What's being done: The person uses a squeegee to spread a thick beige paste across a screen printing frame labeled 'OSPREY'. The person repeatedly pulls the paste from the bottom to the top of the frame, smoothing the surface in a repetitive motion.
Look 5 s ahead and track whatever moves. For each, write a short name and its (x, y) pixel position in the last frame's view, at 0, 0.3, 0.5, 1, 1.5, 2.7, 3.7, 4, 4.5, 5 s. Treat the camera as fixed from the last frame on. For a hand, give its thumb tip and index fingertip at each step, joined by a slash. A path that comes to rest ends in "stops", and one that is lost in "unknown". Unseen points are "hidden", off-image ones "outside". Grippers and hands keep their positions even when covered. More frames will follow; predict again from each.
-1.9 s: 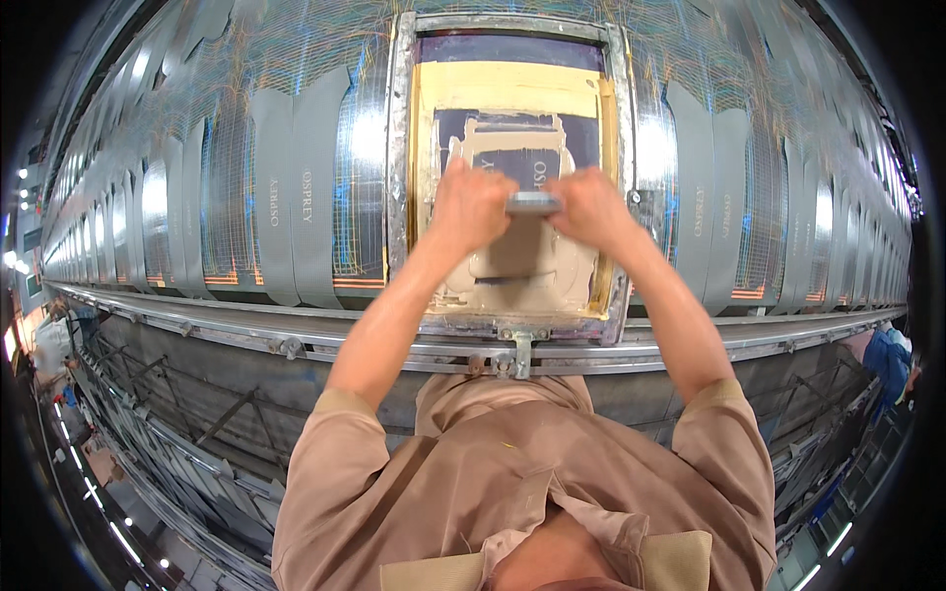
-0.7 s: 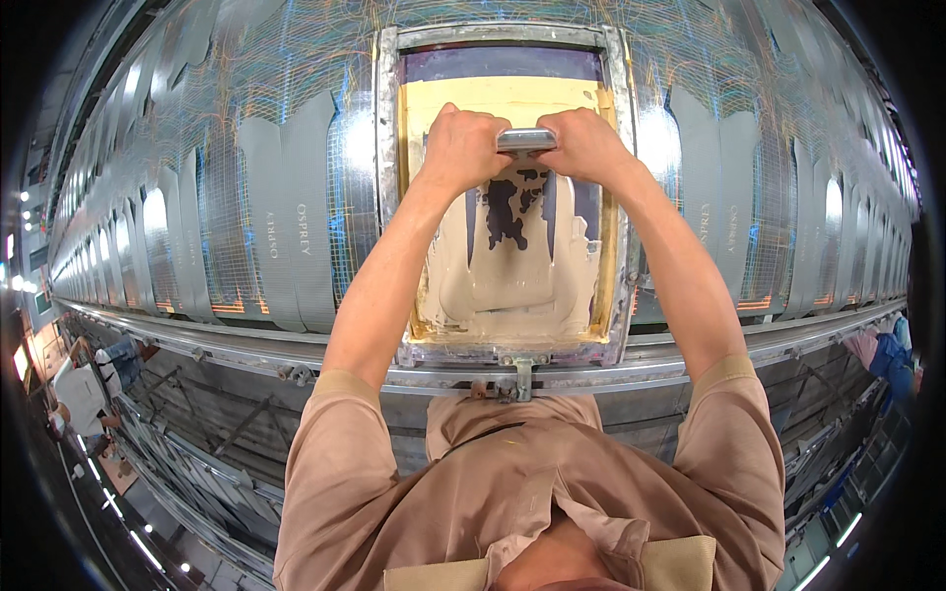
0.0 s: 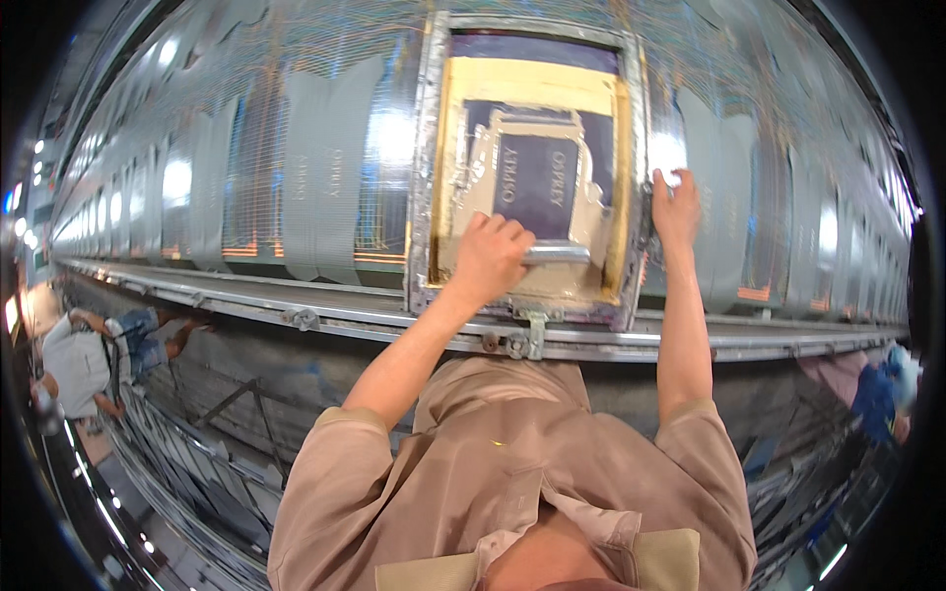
metal-handled squeegee: (544, 253) (533, 254) (423, 232) (345, 270) (350, 115) (347, 205) (348, 229) (340, 233) (299, 232) (235, 262)
OSPREY screen printing frame: (531, 173) (527, 170) (434, 160) (356, 161) (355, 163) (355, 163) (355, 163) (356, 160) (320, 156) (251, 171)
left hand: (520, 260)/(530, 245) (500, 257)/(509, 245) (401, 241)/(408, 230) (326, 272)/(330, 262) (338, 132)/(334, 122) (327, 203)/(328, 199) (330, 224)/(329, 217) (326, 242)/(326, 227) (284, 240)/(284, 228) (227, 264)/(224, 256)
right hand: (648, 174)/(664, 174) (660, 161)/(663, 176) (565, 148)/(570, 160) (466, 143)/(478, 152) (356, 119)/(373, 102) (366, 206)/(362, 196) (361, 232)/(361, 213) (452, 146)/(477, 143) (413, 137)/(424, 148) (311, 149)/(324, 155)

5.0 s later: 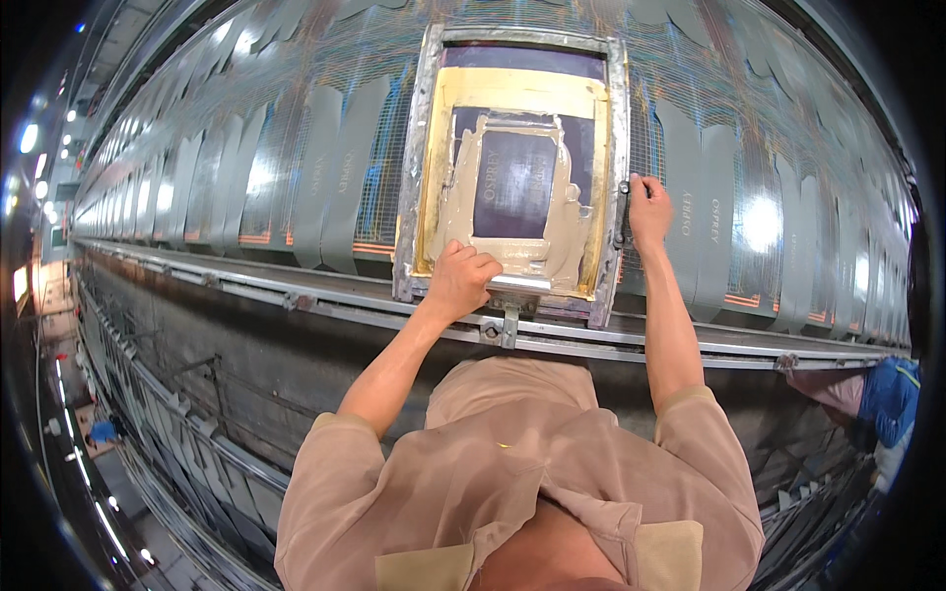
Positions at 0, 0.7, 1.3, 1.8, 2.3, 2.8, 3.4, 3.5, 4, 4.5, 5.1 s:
metal-handled squeegee: (508, 284) (524, 134) (527, 145) (518, 249) (529, 129) (518, 247) (464, 238) (404, 232) (340, 259) (350, 128) (351, 185)
OSPREY screen printing frame: (514, 173) (514, 176) (514, 176) (514, 176) (514, 176) (514, 176) (467, 166) (415, 165) (359, 167) (352, 165) (352, 165)
left hand: (483, 284)/(492, 274) (510, 147)/(507, 136) (506, 155)/(508, 145) (494, 241)/(501, 233) (507, 139)/(511, 130) (496, 248)/(503, 235) (440, 244)/(446, 235) (386, 236)/(389, 228) (325, 258)/(327, 250) (342, 144)/(339, 137) (336, 190)/(335, 182)
right hand: (634, 175)/(634, 184) (539, 147)/(544, 139) (544, 160)/(547, 151) (539, 254)/(534, 238) (546, 145)/(546, 135) (539, 249)/(548, 221) (591, 162)/(594, 176) (528, 158)/(532, 169) (457, 152)/(466, 164) (353, 131)/(368, 119) (366, 189)/(367, 179)

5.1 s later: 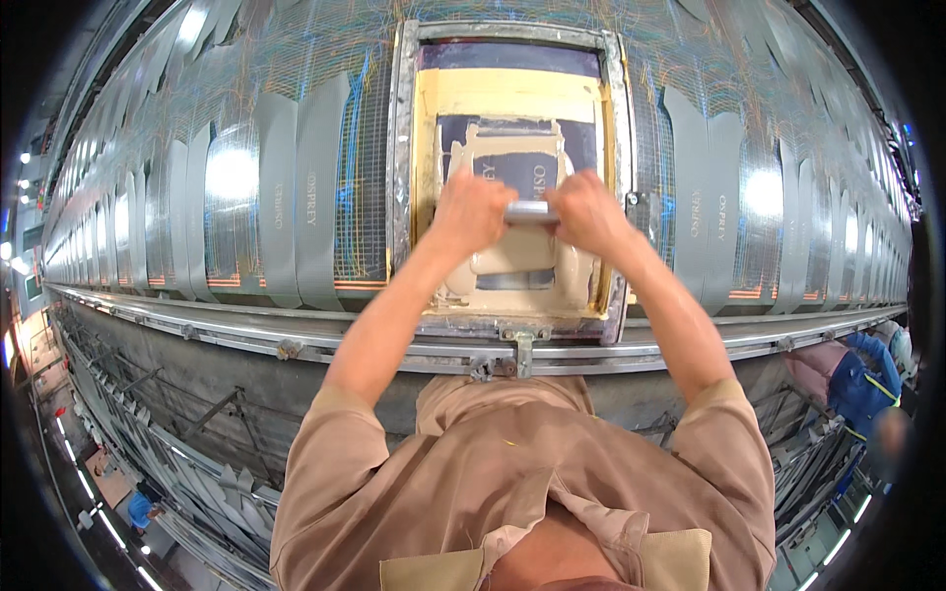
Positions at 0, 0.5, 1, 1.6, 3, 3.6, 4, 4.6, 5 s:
metal-handled squeegee: (531, 211) (527, 224) (523, 128) (524, 256) (496, 283) (544, 268) (425, 233) (509, 192) (521, 140)
left hand: (503, 216)/(505, 206) (503, 234)/(504, 218) (506, 148)/(501, 134) (503, 270)/(504, 255) (472, 284)/(486, 268) (531, 254)/(541, 255) (435, 256)/(418, 251) (494, 203)/(500, 188) (500, 152)/(496, 138)
right hand: (552, 219)/(555, 206) (550, 228)/(549, 215) (543, 146)/(549, 132) (550, 247)/(557, 217) (621, 182)/(620, 186) (633, 174)/(635, 178) (622, 171)/(625, 175) (633, 179)/(634, 183) (545, 154)/(549, 123)

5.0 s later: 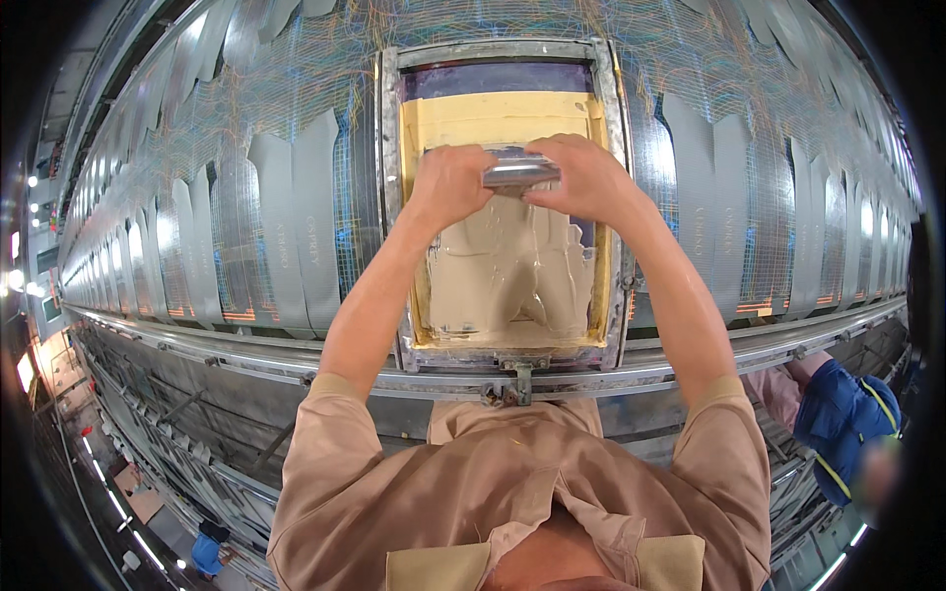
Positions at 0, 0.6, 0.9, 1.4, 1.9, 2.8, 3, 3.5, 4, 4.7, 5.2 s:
metal-handled squeegee: (514, 170) (528, 296) (525, 193) (524, 234) (529, 284) (343, 324) (334, 246) (329, 194) (330, 194) (341, 296) (331, 170)
OSPREY screen printing frame: (506, 201) (506, 201) (506, 201) (506, 201) (511, 203) (339, 218) stops
left hand: (494, 182)/(489, 169) (503, 293)/(505, 285) (497, 205)/(497, 197) (502, 241)/(504, 231) (500, 295)/(508, 281) (326, 324)/(327, 318) (317, 257)/(316, 250) (315, 210)/(313, 207) (314, 207)/(308, 203) (321, 295)/(320, 289) (318, 184)/(313, 176)
right hand: (538, 184)/(540, 150) (547, 288)/(547, 282) (546, 204)/(545, 195) (550, 236)/(543, 226) (645, 187)/(647, 196) (450, 190)/(463, 199) (443, 196)/(462, 196) (354, 209)/(354, 198) (351, 204)/(351, 192) (361, 300)/(356, 287) (351, 178)/(353, 167)

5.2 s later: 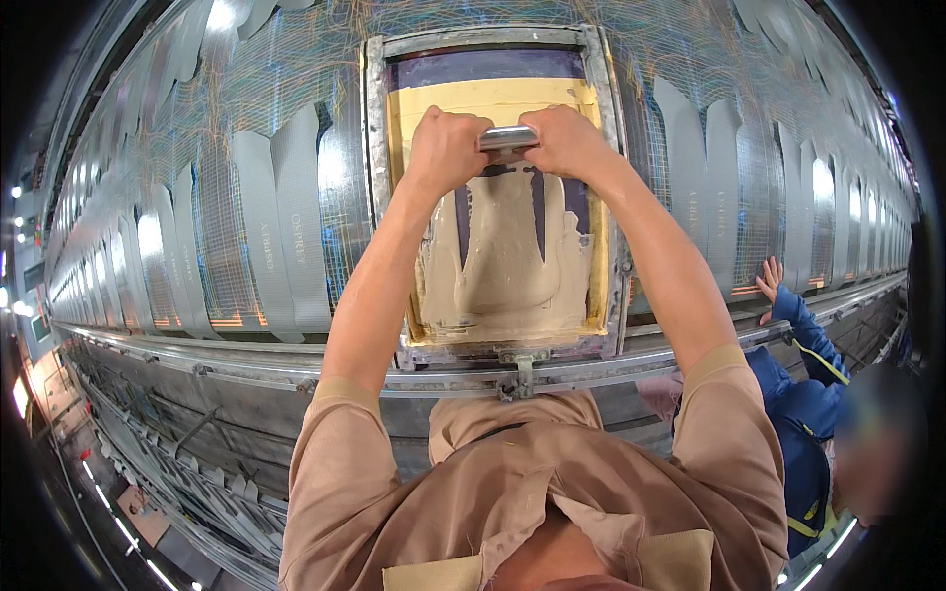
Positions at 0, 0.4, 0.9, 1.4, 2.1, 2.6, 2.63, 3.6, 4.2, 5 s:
metal-handled squeegee: (507, 139) (524, 269) (509, 298) (502, 185) (362, 312) (329, 289) (332, 288) (330, 293) stops
OSPREY screen printing frame: (497, 192) (497, 192) (502, 190) (494, 182) (346, 210) (304, 217) stops
left hand: (490, 153)/(485, 143) (495, 264)/(498, 255) (490, 304)/(497, 294) (472, 197)/(488, 189) (355, 316)/(349, 310) (321, 302)/(315, 289) (323, 301)/(317, 288) (323, 302)/(315, 294) (320, 299)/(312, 289) (320, 307)/(314, 296)
right hand: (534, 152)/(532, 141) (539, 273)/(540, 255) (632, 171)/(637, 177) (633, 178)/(639, 186) (477, 172)/(492, 177) (420, 175)/(434, 180) (423, 175)/(436, 180) (424, 176)/(433, 177) (411, 186)/(425, 182) (420, 179)/(432, 185)

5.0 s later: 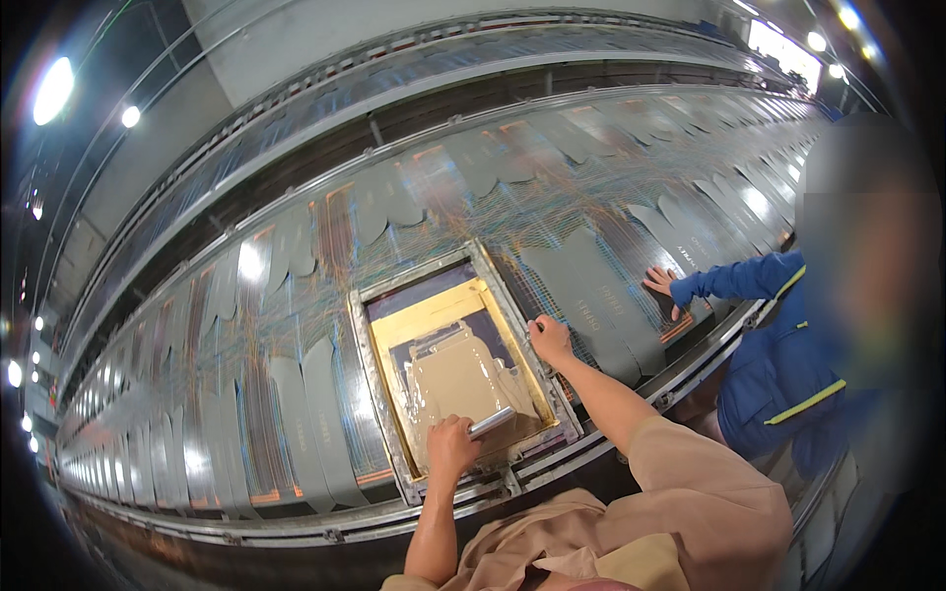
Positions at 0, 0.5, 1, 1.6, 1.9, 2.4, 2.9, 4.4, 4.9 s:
metal-handled squeegee: (485, 426) (462, 380) (451, 355) (442, 332) (450, 343) (481, 413) (448, 358) (395, 385) (412, 401)
OSPREY screen printing frame: (454, 369) (454, 369) (454, 369) (454, 369) (454, 369) (454, 369) (450, 363) (409, 395) (409, 395)
left hand: (479, 439)/(473, 429) (457, 394)/(447, 386) (445, 368)/(439, 365) (437, 345)/(429, 340) (444, 358)/(437, 354) (464, 429)/(465, 416) (441, 371)/(436, 362) (389, 395)/(384, 387) (401, 411)/(400, 401)
right hand: (531, 322)/(537, 328) (488, 326)/(493, 313) (474, 359)/(471, 352) (465, 336)/(460, 329) (471, 347)/(464, 342) (515, 321)/(528, 308) (535, 318)/(544, 324) (421, 353)/(428, 340) (427, 400)/(425, 393)

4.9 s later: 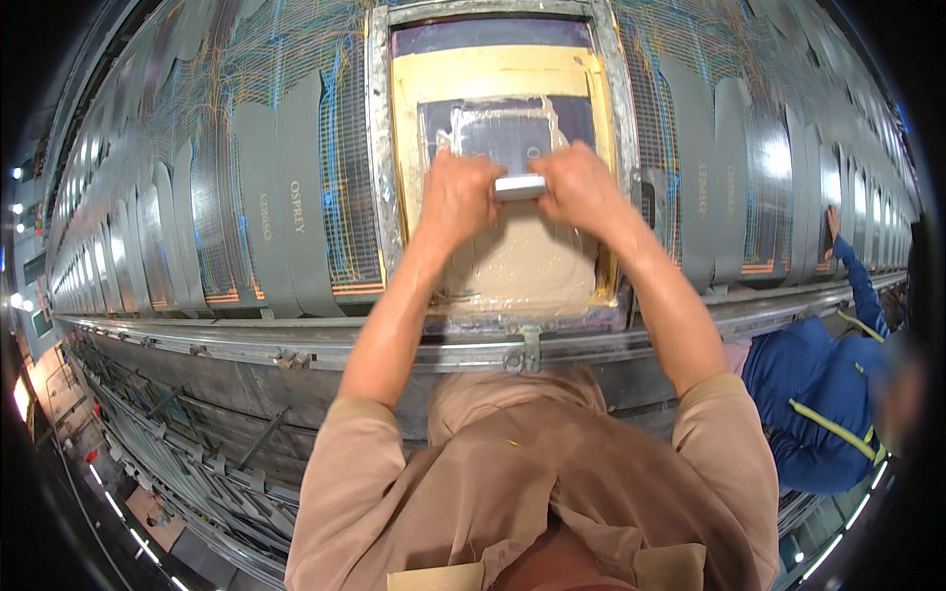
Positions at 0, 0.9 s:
metal-handled squeegee: (517, 186) (518, 142)
left hand: (493, 195)/(499, 181) (502, 161)/(499, 145)
right hand: (541, 192)/(544, 182) (542, 154)/(540, 142)

